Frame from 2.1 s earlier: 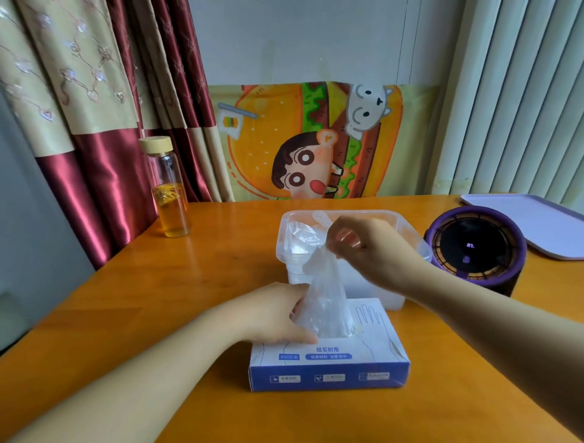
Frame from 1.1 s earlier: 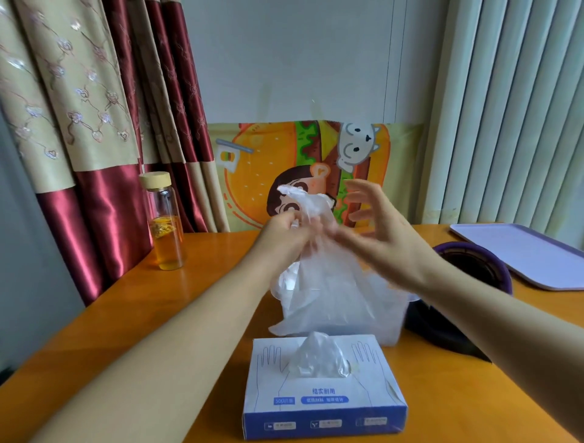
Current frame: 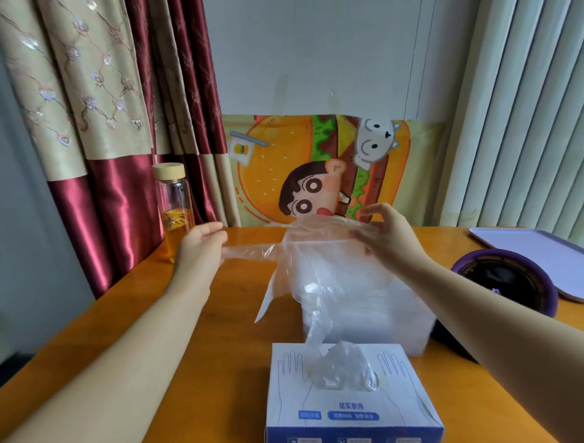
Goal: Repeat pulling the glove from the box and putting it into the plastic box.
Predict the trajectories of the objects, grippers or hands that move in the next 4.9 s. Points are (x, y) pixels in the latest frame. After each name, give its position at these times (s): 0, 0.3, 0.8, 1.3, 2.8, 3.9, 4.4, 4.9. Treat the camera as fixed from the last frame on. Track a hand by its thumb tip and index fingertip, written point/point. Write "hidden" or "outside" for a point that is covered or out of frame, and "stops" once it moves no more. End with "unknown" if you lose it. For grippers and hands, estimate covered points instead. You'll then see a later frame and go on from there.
clear plastic glove: (324, 265) (329, 286) (364, 280) (357, 294) hidden hidden hidden hidden
left hand: (223, 229)/(224, 219) (320, 246)/(325, 235) (369, 297)/(360, 279) (360, 278)/(358, 237) (362, 308)/(360, 294) (322, 321)/(324, 329) (327, 332)/(329, 339) (334, 323)/(339, 345)
right hand: (348, 227)/(359, 210) (340, 253)/(346, 228) (375, 274)/(374, 262) (349, 282)/(343, 266) (372, 331)/(368, 315) (357, 331)/(359, 346) (349, 334)/(353, 349) (362, 323)/(350, 329)

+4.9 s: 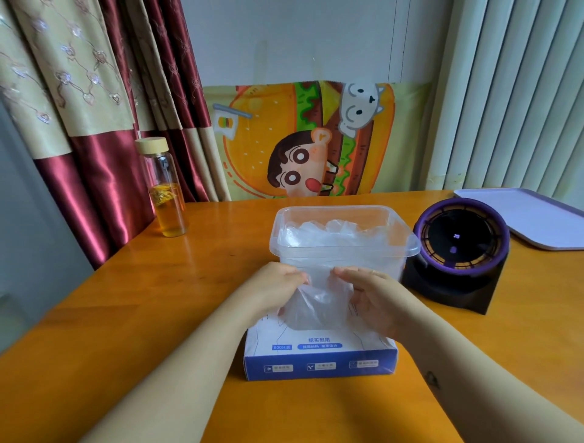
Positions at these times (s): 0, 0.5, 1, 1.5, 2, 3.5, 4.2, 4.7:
clear plastic glove: (319, 300) (297, 257) (310, 215) (309, 221) (323, 225) hidden hidden hidden
clear plastic glove: hidden hidden hidden hidden (316, 309) (316, 309) (315, 303) (309, 299)
left hand: (306, 272)/(312, 291) (264, 197)/(283, 202) (275, 184)/(284, 184) (286, 176)/(298, 169) (298, 170)/(311, 169) (326, 223)/(335, 212) (298, 292)/(302, 289) (295, 272)/(301, 276)
right hand: (330, 269)/(322, 277) (316, 263)/(314, 268) (345, 159)/(347, 182) (316, 172)/(325, 183) (359, 182)/(348, 192) (332, 238)/(326, 228) (321, 284)/(320, 299) (320, 278)/(317, 287)

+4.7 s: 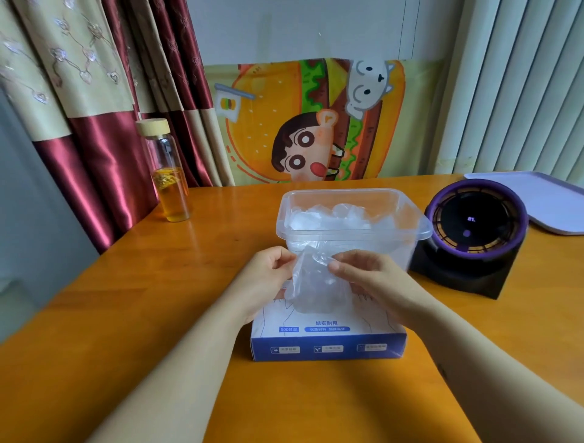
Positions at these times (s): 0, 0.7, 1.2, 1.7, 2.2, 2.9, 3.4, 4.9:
clear plastic glove: (317, 283) (318, 247) (320, 218) (318, 181) (274, 200) (353, 224) (344, 241) hidden
clear plastic glove: hidden hidden hidden (317, 289) (317, 289) (317, 289) (317, 289) (308, 190)
left hand: (303, 256)/(309, 260) (294, 230)/(311, 246) (299, 167)/(280, 137) (282, 136)/(283, 126) (192, 181)/(178, 170) (343, 230)/(338, 215) (332, 250)/(340, 233) (276, 145)/(288, 148)
right hand: (329, 262)/(325, 271) (330, 188)/(323, 204) (323, 156)/(314, 172) (318, 165)/(331, 116) (299, 168)/(301, 146) (385, 212)/(373, 192) (362, 233)/(354, 222) (337, 169)/(352, 125)

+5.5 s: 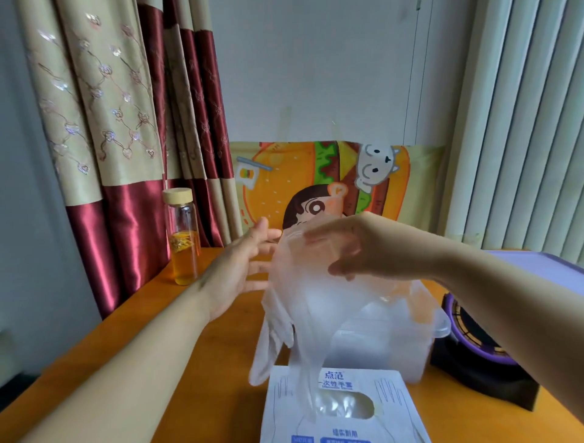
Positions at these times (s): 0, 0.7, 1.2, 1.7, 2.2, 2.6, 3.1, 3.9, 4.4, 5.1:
clear plastic glove: (315, 292) (332, 292) (353, 310) (346, 312) (370, 317) (359, 322) (356, 323) hidden hidden hidden
clear plastic glove: hidden hidden hidden hidden hidden hidden hidden (336, 404) (331, 404) (345, 393)
left hand: (277, 217)/(289, 233) (295, 227)/(304, 225) (317, 292)/(317, 284) (318, 261)/(322, 261) (354, 332)/(356, 305) (324, 324)/(355, 310) (323, 322)/(328, 314) (335, 307)/(350, 292) (355, 422)/(343, 375) (356, 419)/(350, 388)
right hand: (327, 269)/(296, 236) (359, 281)/(347, 247) (388, 305)/(375, 267) (398, 308)/(388, 293) (389, 284)/(383, 265) (387, 323)/(374, 303) (384, 324)/(379, 311) (367, 311)/(357, 295) (334, 417)/(310, 405) (343, 328)/(341, 335)

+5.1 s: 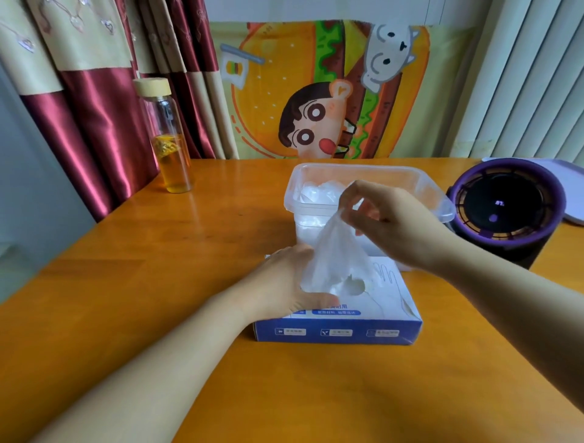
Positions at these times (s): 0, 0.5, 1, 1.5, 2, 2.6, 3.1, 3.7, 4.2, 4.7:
clear plastic glove: (338, 260) (350, 213) (319, 180) (294, 176) (316, 199) (364, 202) (355, 212) hidden hidden hidden
clear plastic glove: hidden hidden (325, 282) (325, 282) (325, 282) (325, 282) (325, 282) (325, 282) (314, 277) (322, 230)
left hand: (347, 293)/(343, 270) (339, 216)/(329, 174) (291, 156)/(293, 164) (264, 187)/(280, 190) (281, 146)/(293, 142) (332, 208)/(354, 207) (338, 227)/(334, 219) (330, 205)/(343, 202) (331, 293)/(333, 258) (336, 281)/(334, 241)
right hand: (339, 208)/(336, 213) (347, 164)/(348, 169) (410, 117)/(403, 149) (315, 157)/(302, 137) (350, 183)/(339, 157) (369, 208)/(366, 187) (357, 224)/(364, 208) (340, 237)/(328, 238) (306, 268)/(303, 262) (322, 170)/(311, 163)

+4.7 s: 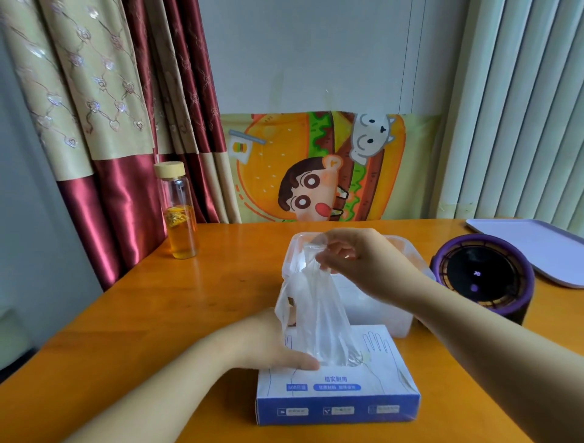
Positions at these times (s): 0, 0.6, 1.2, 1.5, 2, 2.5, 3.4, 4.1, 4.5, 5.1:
clear plastic glove: (318, 306) (322, 231) (331, 225) (337, 241) (344, 192) (285, 205) (360, 270) (349, 286) hidden hidden
left hand: (332, 356)/(329, 315) (305, 210)/(307, 197) (292, 216)/(286, 188) (235, 215)/(230, 193) (329, 203)/(330, 163) (225, 224)/(240, 209) (342, 282)/(347, 272) (321, 282)/(343, 270) (322, 262)/(340, 246) (318, 390)/(318, 322)
right hand: (315, 254)/(306, 247) (358, 211)/(347, 225) (369, 205)/(361, 178) (361, 227)/(353, 196) (334, 183)/(331, 154) (300, 197)/(297, 172) (389, 263)/(379, 246) (365, 282)/(355, 268) (353, 276)/(340, 268) (322, 363)/(314, 358)

